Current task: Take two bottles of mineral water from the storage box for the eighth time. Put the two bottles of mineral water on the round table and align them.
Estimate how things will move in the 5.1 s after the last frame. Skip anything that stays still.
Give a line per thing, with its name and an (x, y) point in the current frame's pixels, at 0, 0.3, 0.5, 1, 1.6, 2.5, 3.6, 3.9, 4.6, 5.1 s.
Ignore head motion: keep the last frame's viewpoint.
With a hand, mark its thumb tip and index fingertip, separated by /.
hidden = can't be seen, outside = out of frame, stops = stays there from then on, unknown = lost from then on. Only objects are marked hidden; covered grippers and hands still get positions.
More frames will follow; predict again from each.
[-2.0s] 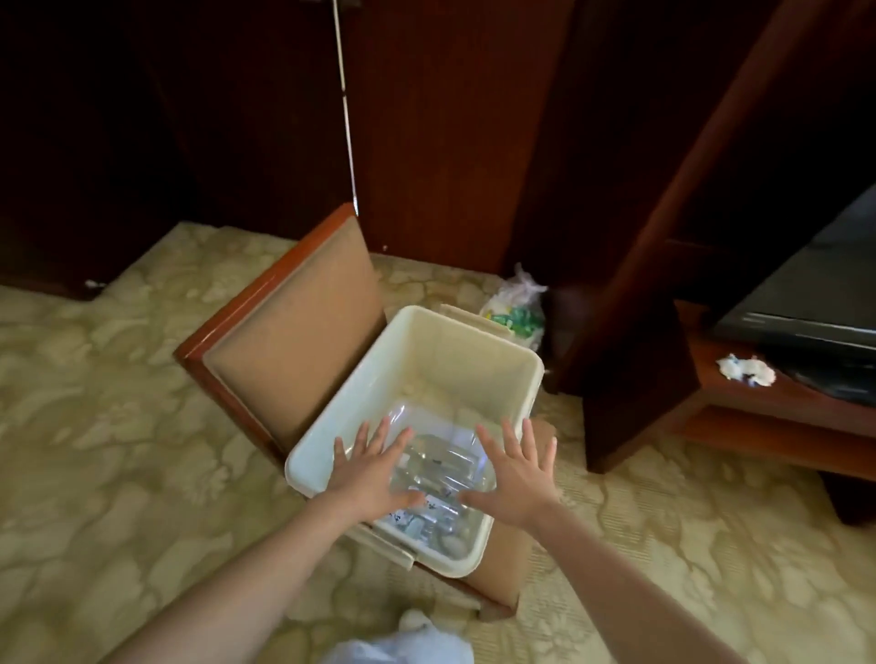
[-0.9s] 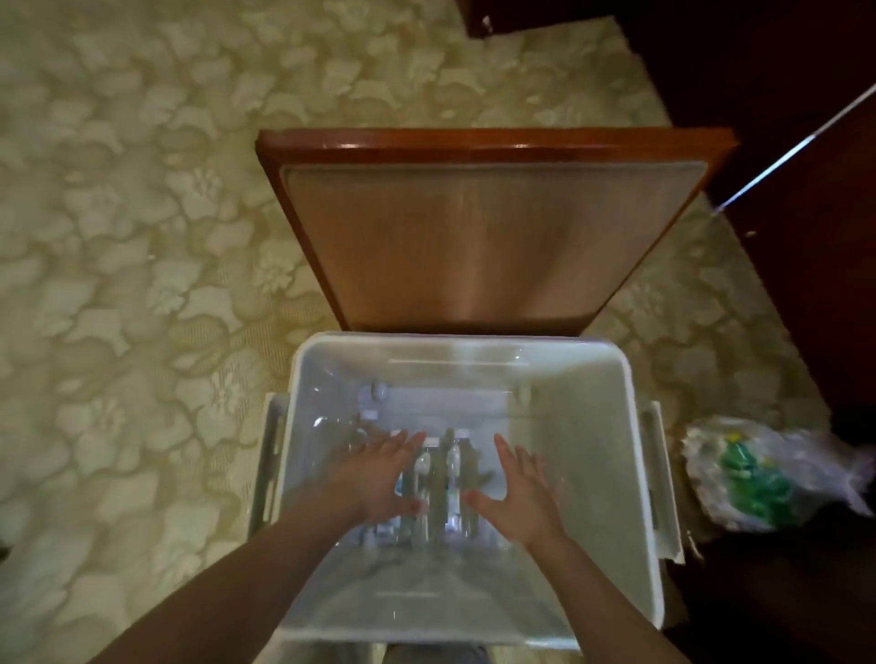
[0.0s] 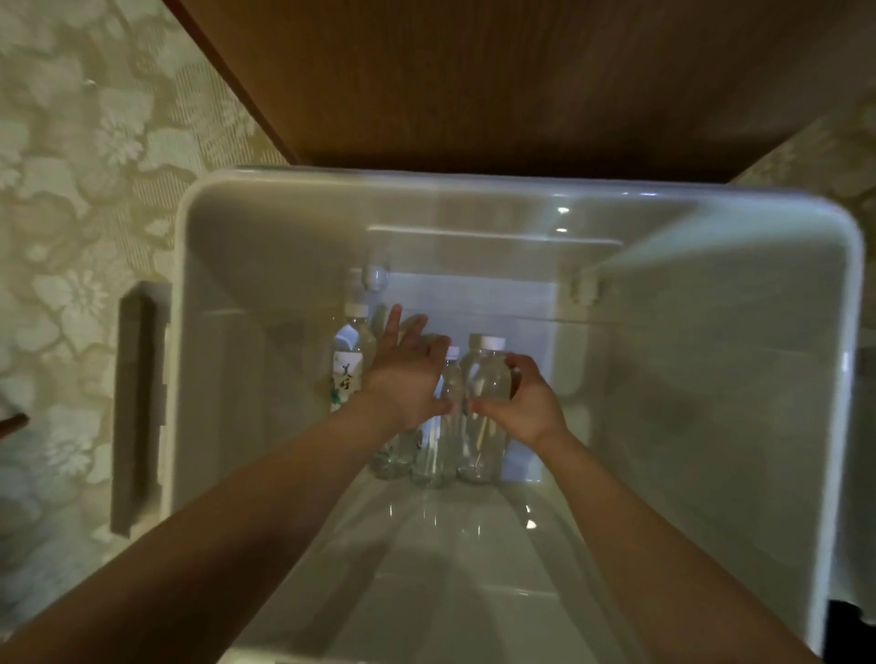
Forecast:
clear water bottle with white cap: (485, 409) (505, 416) (517, 421) (518, 428) (347, 593) hidden hidden hidden hidden hidden
clear water bottle with white cap: (439, 419) (452, 420) (450, 416) (446, 433) outside hidden hidden hidden hidden hidden
left hand: (458, 397)/(446, 331) (475, 401)/(479, 335) (470, 399)/(480, 340) (456, 428)/(473, 366) (175, 646)/(91, 423) unknown
right hand: (471, 405)/(498, 363) (492, 417)/(519, 371) (502, 420)/(533, 380) (512, 416)/(549, 375) (327, 588)/(384, 467) unknown

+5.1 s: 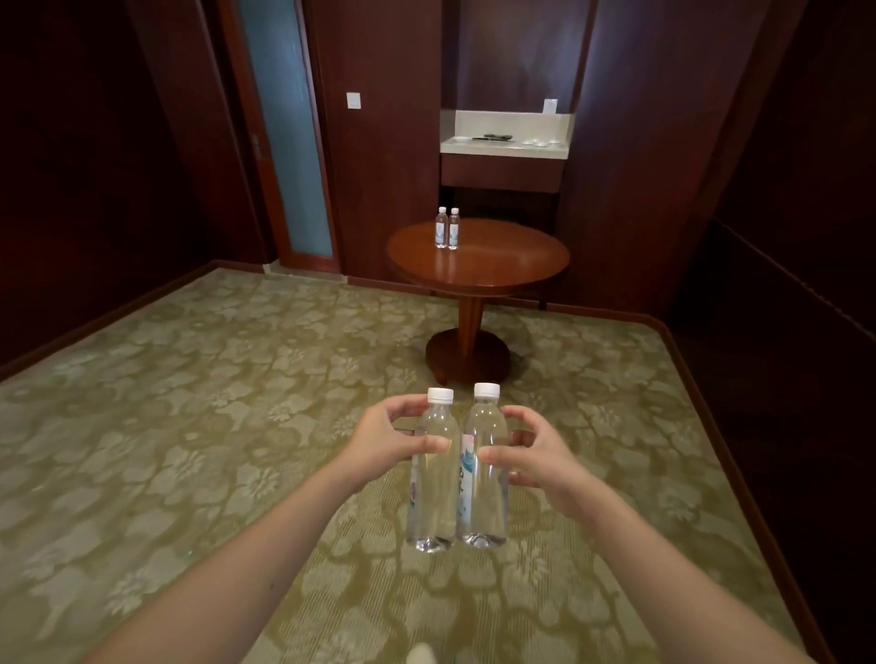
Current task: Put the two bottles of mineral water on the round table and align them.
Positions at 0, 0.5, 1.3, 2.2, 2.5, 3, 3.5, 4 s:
clear water bottle with white cap: (483, 467) (506, 304) (507, 232) (487, 237) stops
clear water bottle with white cap: (434, 471) (477, 304) (489, 232) (473, 237) stops
left hand: (450, 445)/(435, 397) (486, 286)/(477, 262) (496, 220)/(485, 209) (478, 234)/(472, 222) (478, 236)/(473, 225) (475, 225)/(479, 222) (472, 227)/(471, 223) (471, 226)/(472, 222)
right hand: (477, 458)/(493, 413) (502, 294)/(513, 275) (505, 226)/(509, 215) (485, 238)/(491, 223) (485, 244)/(489, 227) (486, 226)/(490, 224) (485, 225)/(487, 225) (485, 226)/(483, 223)

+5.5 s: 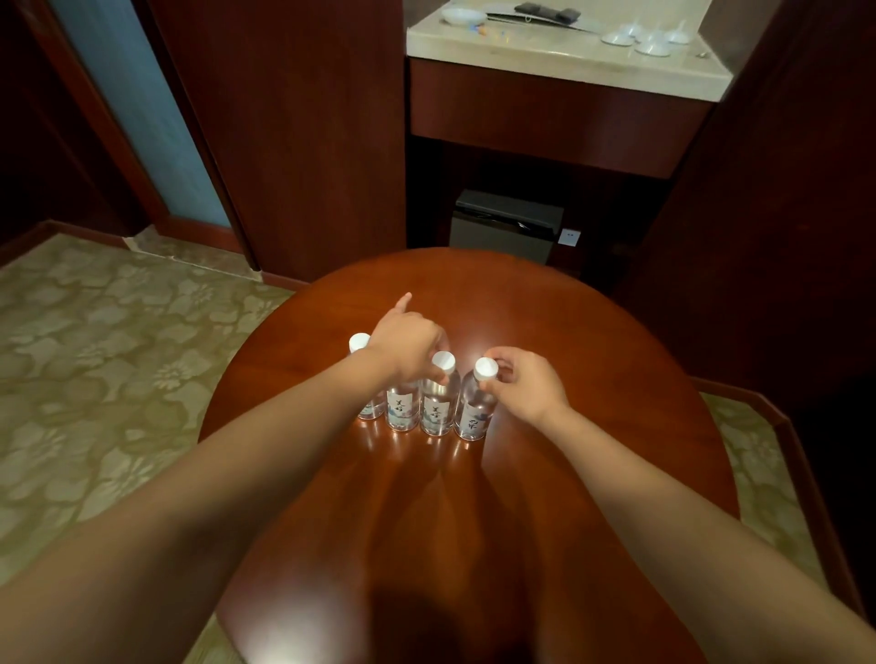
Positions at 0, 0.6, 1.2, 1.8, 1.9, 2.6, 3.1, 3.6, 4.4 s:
left hand: (452, 374)/(446, 352) (449, 372)/(444, 350) (447, 423)/(448, 344) (439, 571)/(396, 465) (440, 620)/(380, 508) unknown
right hand: (485, 386)/(479, 370) (485, 383)/(479, 365) (474, 432)/(501, 365) (454, 558)/(454, 452) (452, 594)/(444, 477) outside unknown

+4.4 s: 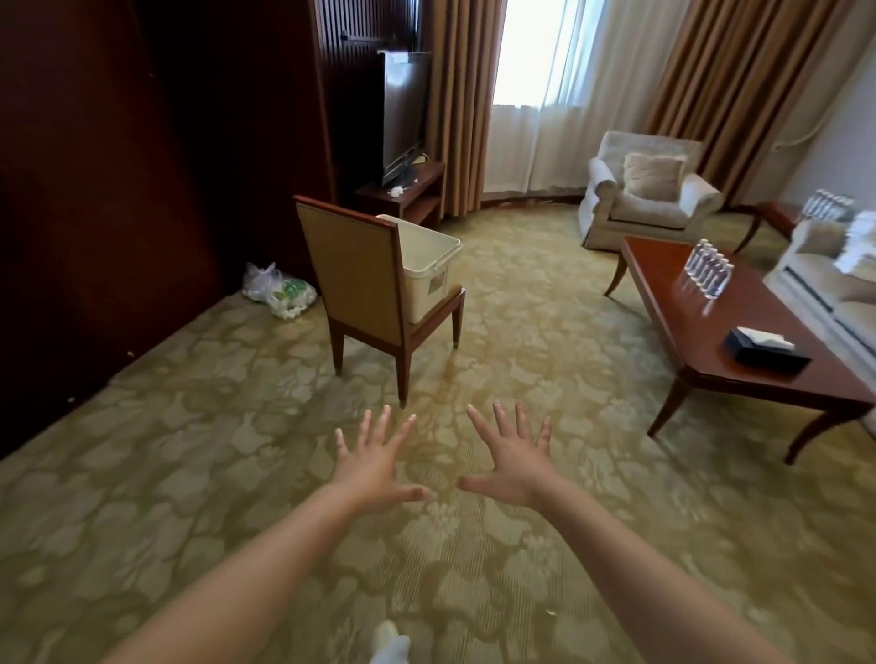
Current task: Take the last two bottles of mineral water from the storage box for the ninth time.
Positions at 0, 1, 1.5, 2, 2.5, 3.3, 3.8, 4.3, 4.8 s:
clear water bottle with white cap: hidden hidden (425, 274) (425, 274) (425, 274) (420, 290) (418, 293) (401, 285) (396, 279)
clear water bottle with white cap: hidden hidden hidden (432, 283) (432, 283) (426, 293) (429, 302) (424, 291) (417, 295)
left hand: (433, 491)/(411, 410) (475, 263)/(460, 233) (465, 236)/(444, 218) (440, 232)/(414, 226) (429, 244)/(403, 252) (427, 291)/(411, 300) (421, 305)/(414, 311) (415, 288)/(418, 300) (402, 295)/(407, 307)
right hand: (457, 478)/(470, 401) (485, 256)/(487, 228) (471, 224)/(465, 203) (445, 226)/(432, 211) (430, 241)/(407, 237) (427, 285)/(414, 293) (420, 289)/(416, 293) (400, 283)/(403, 286) (391, 278)/(397, 287)

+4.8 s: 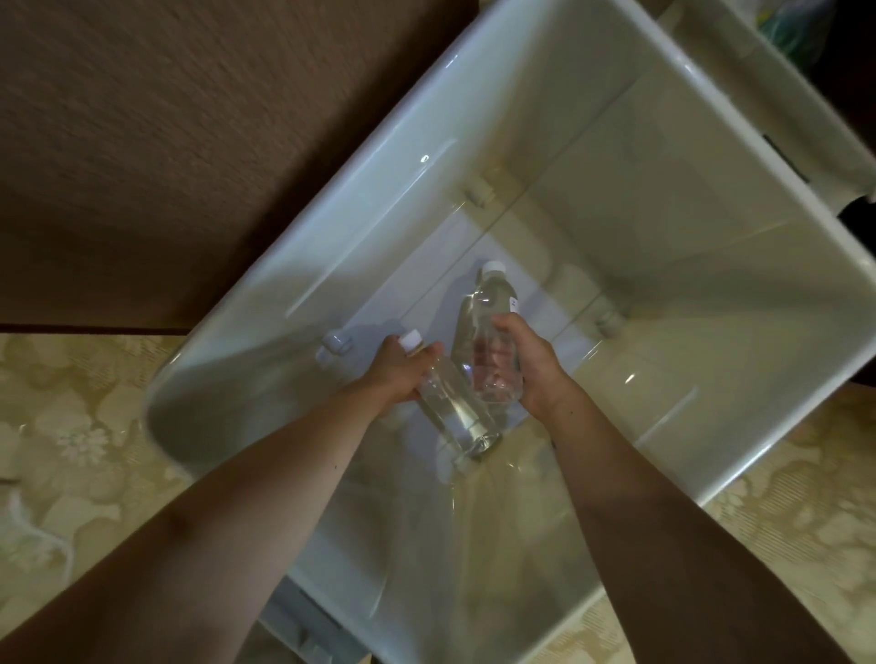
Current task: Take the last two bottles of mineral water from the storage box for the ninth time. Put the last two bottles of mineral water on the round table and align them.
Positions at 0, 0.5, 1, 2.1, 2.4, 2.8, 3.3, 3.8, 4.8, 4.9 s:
clear water bottle with white cap: (495, 335) (509, 333) (396, 501) hidden hidden hidden hidden hidden hidden hidden
clear water bottle with white cap: (450, 396) (429, 385) (261, 565) hidden hidden hidden hidden hidden hidden hidden
left hand: (441, 346)/(421, 355) (445, 321)/(409, 314) (273, 456)/(262, 373) unknown
right hand: (483, 318)/(476, 334) (491, 348)/(491, 337) (392, 527)/(395, 452) unknown

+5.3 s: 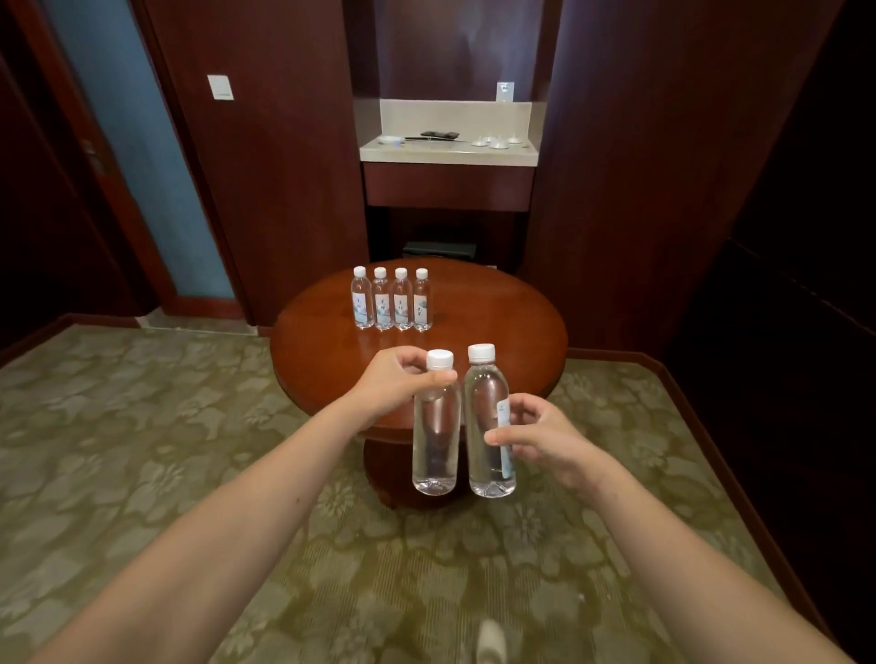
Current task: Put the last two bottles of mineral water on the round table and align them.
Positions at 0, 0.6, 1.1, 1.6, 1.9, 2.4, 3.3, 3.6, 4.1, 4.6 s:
clear water bottle with white cap: (489, 422) (478, 299) (480, 317) (482, 311) (483, 312) (492, 312) (491, 311) (482, 305) (467, 295) (462, 293)
clear water bottle with white cap: (437, 424) (455, 292) (461, 304) (462, 301) (462, 307) (462, 312) (462, 310) (462, 303) (448, 295) (444, 293)
left hand: (456, 375)/(445, 370) (461, 281)/(451, 274) (467, 301)/(458, 293) (474, 294)/(465, 293) (473, 295)/(464, 289) (459, 296)/(466, 289) (462, 298)/(461, 289) (463, 289)/(463, 282) (449, 285)/(444, 278) (444, 282)/(443, 274)
right hand: (486, 446)/(488, 412) (480, 312)/(481, 298) (484, 331)/(486, 311) (485, 313)/(488, 289) (487, 298)/(478, 290) (489, 297)/(497, 296) (492, 303)/(489, 296) (483, 298)/(481, 292) (468, 288)/(466, 281) (463, 286)/(461, 278)

